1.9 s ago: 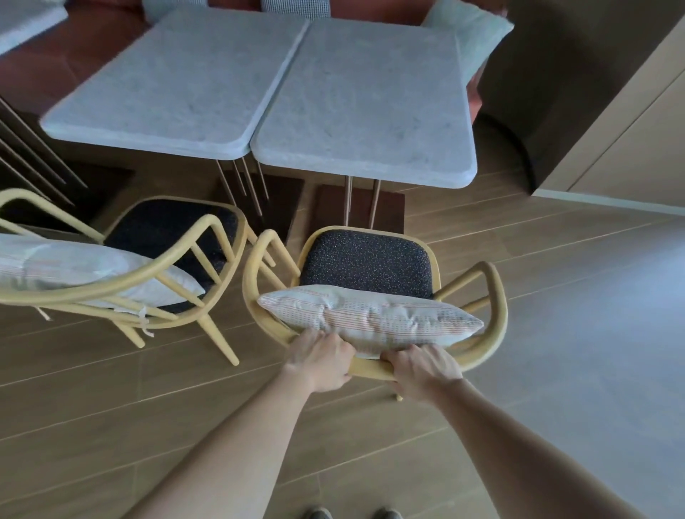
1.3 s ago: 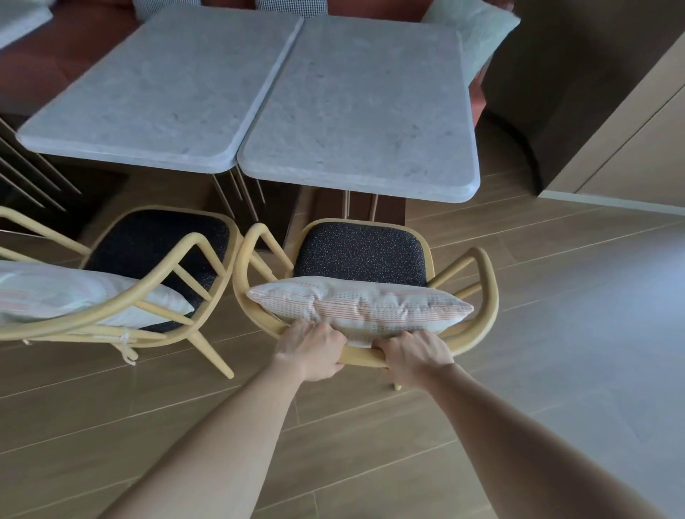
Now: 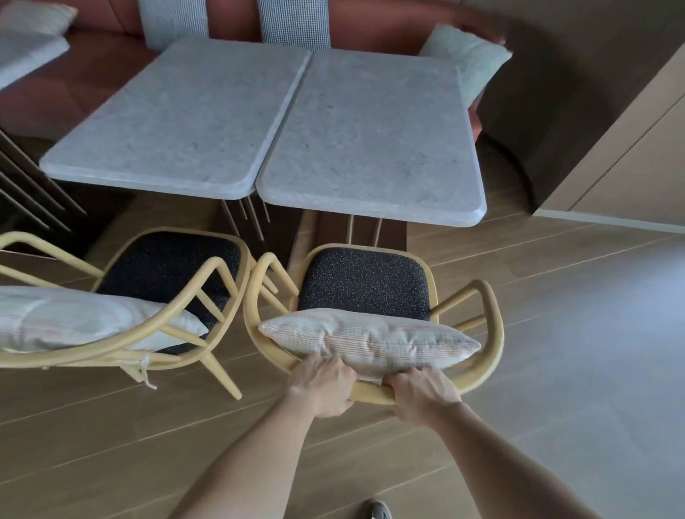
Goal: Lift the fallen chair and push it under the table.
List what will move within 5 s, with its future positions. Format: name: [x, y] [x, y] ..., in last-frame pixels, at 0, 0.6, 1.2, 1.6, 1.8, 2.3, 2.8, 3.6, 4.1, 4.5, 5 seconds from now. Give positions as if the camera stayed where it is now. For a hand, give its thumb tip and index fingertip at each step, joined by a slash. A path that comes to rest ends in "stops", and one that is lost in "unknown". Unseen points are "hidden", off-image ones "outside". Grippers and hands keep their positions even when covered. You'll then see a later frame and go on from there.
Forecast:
wooden armchair with striped cushion: [369, 321] [385, 326] stops
wooden armchair with striped cushion: [134, 305] [134, 305] [134, 305] [134, 305] [134, 305] [139, 304] [163, 292] [171, 298] [173, 291] stops
left hand: [350, 391]/[341, 376] [119, 267]/[165, 234] unknown
right hand: [398, 392]/[387, 383] [343, 276]/[352, 238] unknown

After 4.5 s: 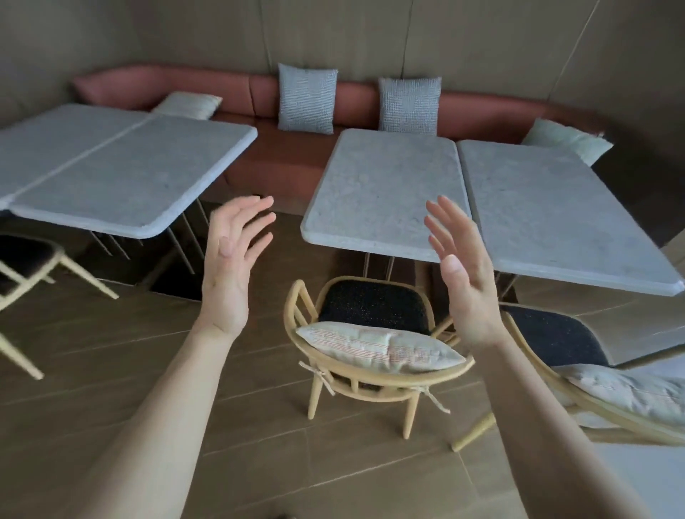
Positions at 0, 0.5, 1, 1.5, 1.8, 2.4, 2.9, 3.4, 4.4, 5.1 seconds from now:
right hand: [441, 246]/[436, 204] outside unknown

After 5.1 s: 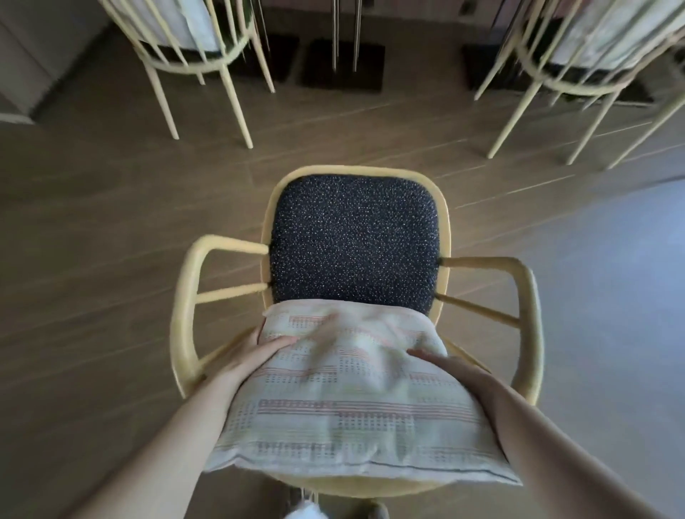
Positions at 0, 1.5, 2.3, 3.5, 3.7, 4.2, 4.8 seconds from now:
wooden armchair with striped cushion: [356, 310] [365, 204] [352, 169] [331, 11] outside outside outside
left hand: [307, 339]/[290, 324] [380, 266]/[365, 234] [338, 236]/[326, 229] [319, 31]/[313, 35] [318, 13]/[314, 18] outside outside
right hand: [408, 350]/[416, 363] [380, 259]/[392, 239] [366, 235]/[364, 233] [339, 25]/[335, 33] [338, 9]/[335, 17] outside outside

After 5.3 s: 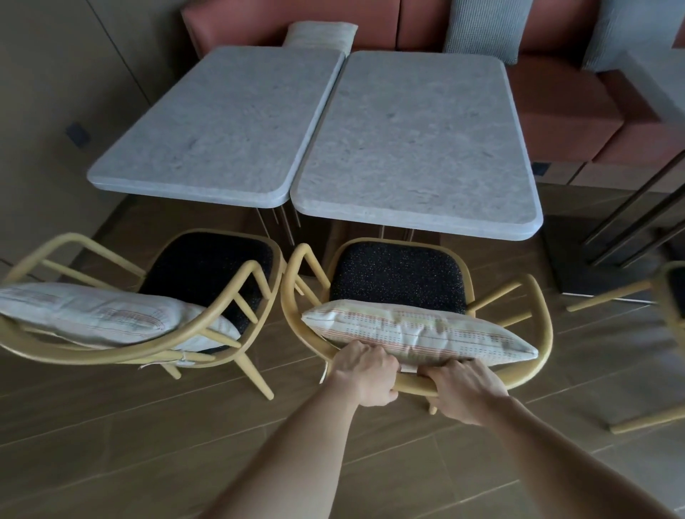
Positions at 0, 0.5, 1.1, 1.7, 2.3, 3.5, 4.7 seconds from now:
wooden armchair with striped cushion: [171, 305] [171, 305] [171, 305] [171, 305] [171, 305] [171, 293] [180, 276]
left hand: [392, 382]/[380, 370] [387, 381]/[374, 370] [357, 352]/[356, 325] unknown
right hand: [423, 379]/[416, 369] [416, 379]/[412, 368] [398, 385]/[409, 345] unknown

